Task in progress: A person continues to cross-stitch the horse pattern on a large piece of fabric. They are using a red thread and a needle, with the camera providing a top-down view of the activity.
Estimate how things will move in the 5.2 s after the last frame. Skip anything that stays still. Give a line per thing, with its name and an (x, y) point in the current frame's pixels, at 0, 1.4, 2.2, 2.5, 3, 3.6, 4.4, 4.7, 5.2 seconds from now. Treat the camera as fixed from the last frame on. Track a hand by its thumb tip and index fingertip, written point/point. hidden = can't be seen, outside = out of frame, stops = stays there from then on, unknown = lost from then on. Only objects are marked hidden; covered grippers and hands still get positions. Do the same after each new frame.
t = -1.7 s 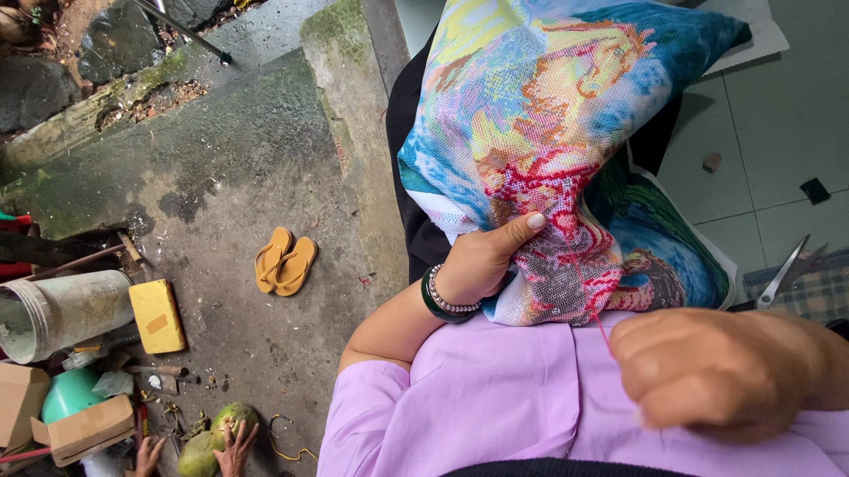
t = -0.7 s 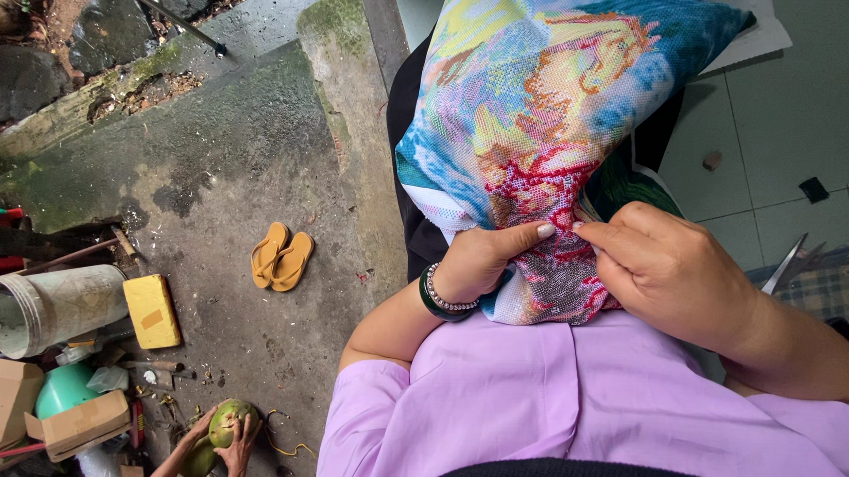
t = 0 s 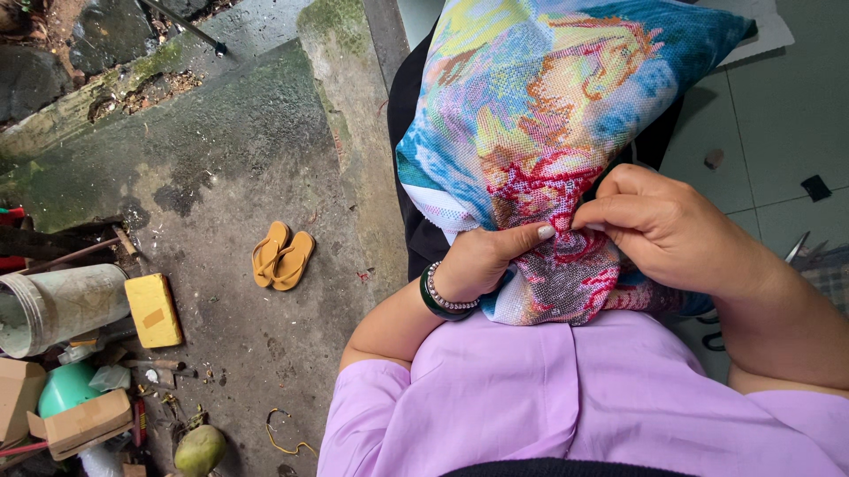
needle with red thread: (576, 231) (551, 239) (754, 332) (629, 260) (576, 230) (576, 229) (570, 232) (564, 233) (739, 310)
left hand: (544, 238)/(553, 220) (553, 231)/(557, 223) (553, 227)/(563, 207) (551, 227)/(562, 206) (551, 230)/(561, 208) (554, 229)/(563, 203) (554, 235)/(566, 213) (537, 253)/(558, 229) (553, 226)/(567, 209)
right hand: (602, 217)/(573, 221) (579, 255)/(565, 256) (741, 329)/(704, 322) (647, 275)/(641, 267) (605, 246)/(583, 229) (607, 241)/(579, 225) (581, 229)/(580, 225) (591, 240)/(569, 235) (731, 305)/(722, 296)

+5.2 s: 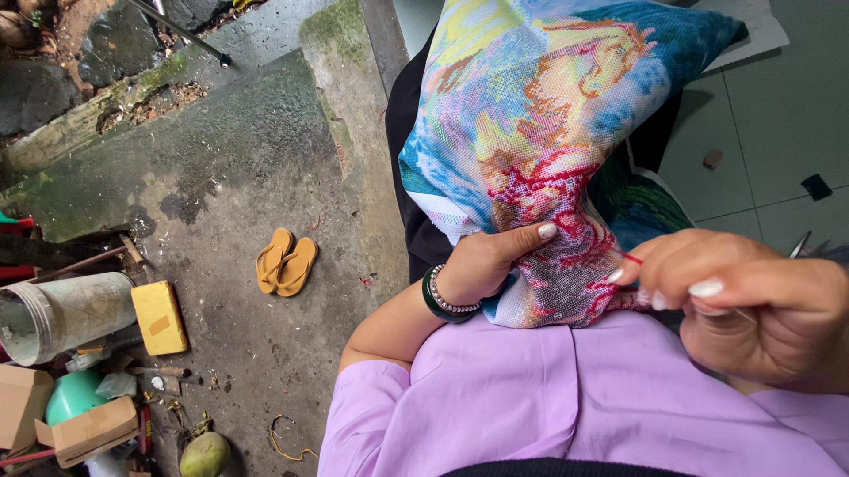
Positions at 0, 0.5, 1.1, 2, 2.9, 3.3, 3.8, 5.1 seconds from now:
needle with red thread: (730, 307) (626, 289) (576, 224) (574, 232) (571, 230) (572, 232) (570, 224) (547, 212)
right hand: (722, 302)/(713, 294) (659, 321)/(654, 304) (596, 239)/(577, 228) (598, 233)/(573, 225) (597, 220)/(568, 223) (601, 223)/(569, 223) (600, 240)/(579, 231) (549, 202)/(551, 203)

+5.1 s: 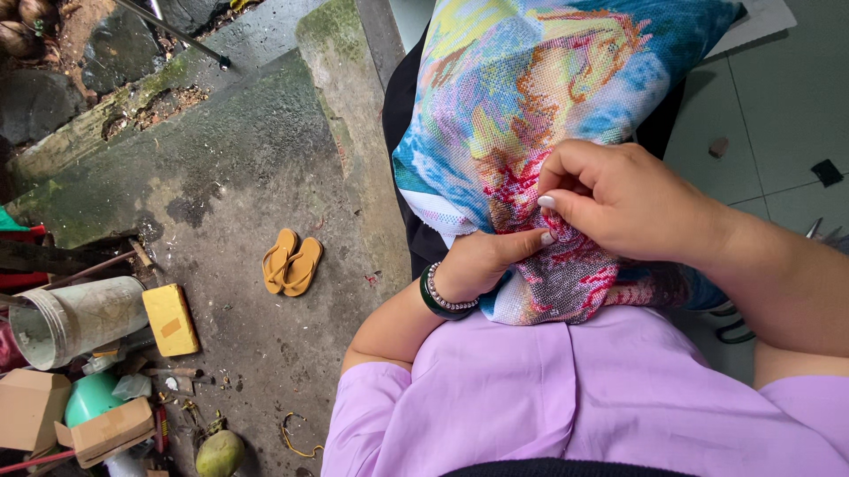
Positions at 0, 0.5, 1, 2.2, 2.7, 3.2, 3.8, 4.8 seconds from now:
left hand: (550, 235)/(554, 217) (547, 229)/(553, 196) (550, 228)/(555, 198) (547, 228)/(554, 199) (546, 231)/(555, 204) (548, 233)/(554, 204) (552, 229)/(556, 199) (545, 234)/(552, 206)
right hand: (546, 200)/(548, 201) (540, 189)/(540, 188) (544, 189)/(538, 181) (540, 187)/(536, 183) (536, 193)/(532, 190) (537, 200)/(534, 195) (536, 188)/(531, 185) (537, 202)/(533, 195)

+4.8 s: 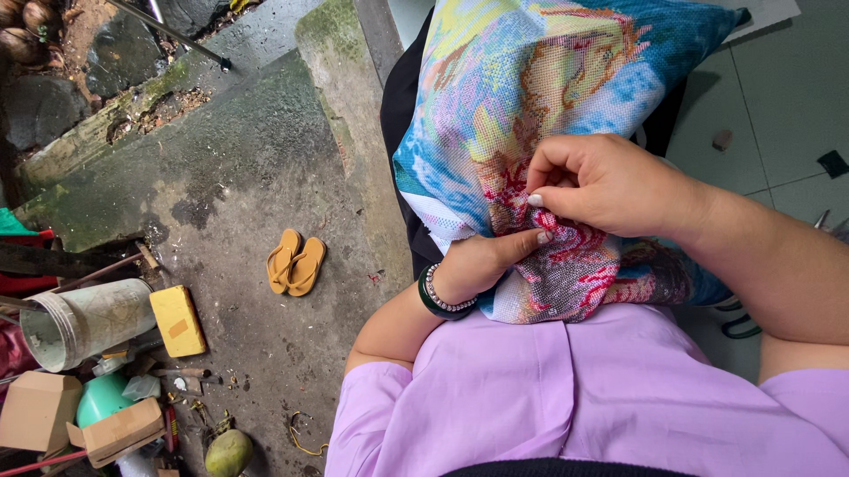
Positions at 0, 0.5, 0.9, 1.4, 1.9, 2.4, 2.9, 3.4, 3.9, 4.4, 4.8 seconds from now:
needle with red thread: (532, 205) (539, 206) (546, 216) (545, 274) (628, 313) (589, 221) (574, 226) (568, 230) (574, 229) (570, 232) (556, 228)
left hand: (544, 230)/(552, 202) (538, 220)/(539, 191) (537, 214)/(538, 204) (543, 214)/(551, 203) (544, 216)/(550, 196) (539, 237)/(547, 205) (548, 228)/(556, 204) stops
right hand: (535, 199)/(531, 192) (543, 206)/(539, 204) (566, 247)/(552, 243) (581, 308)/(582, 306) (670, 387)/(663, 384) (623, 237)/(603, 225) (601, 237)/(577, 226) (600, 239)/(574, 226) (595, 222)/(570, 222) (578, 226)/(575, 221) (587, 234)/(563, 237)

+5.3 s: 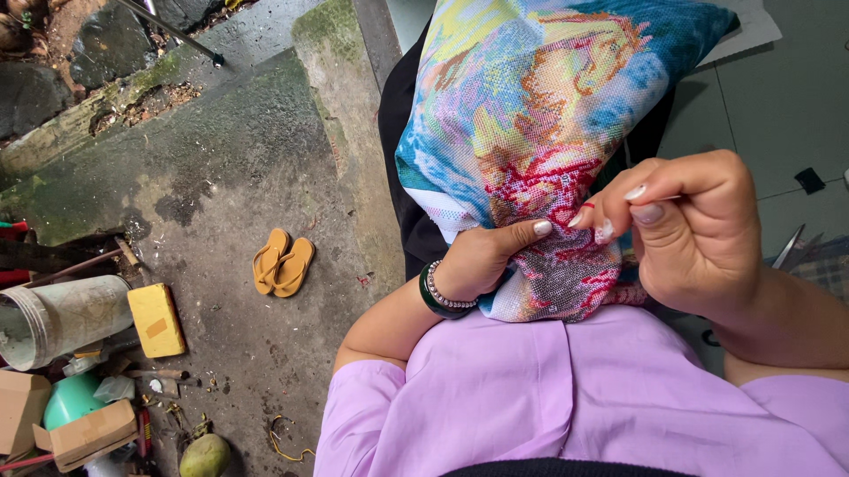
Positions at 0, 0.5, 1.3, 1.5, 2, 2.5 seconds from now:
needle with red thread: (634, 207) (592, 238) (570, 223) (569, 224) stops
left hand: (547, 223)/(556, 203) (541, 221)/(549, 206) (535, 243)/(544, 216) (525, 252)/(542, 226) stops
right hand: (641, 201)/(637, 207) (612, 251)/(601, 245) (600, 241)/(573, 226) (601, 241)/(572, 227) (596, 229)/(566, 225) (580, 223)/(568, 223)

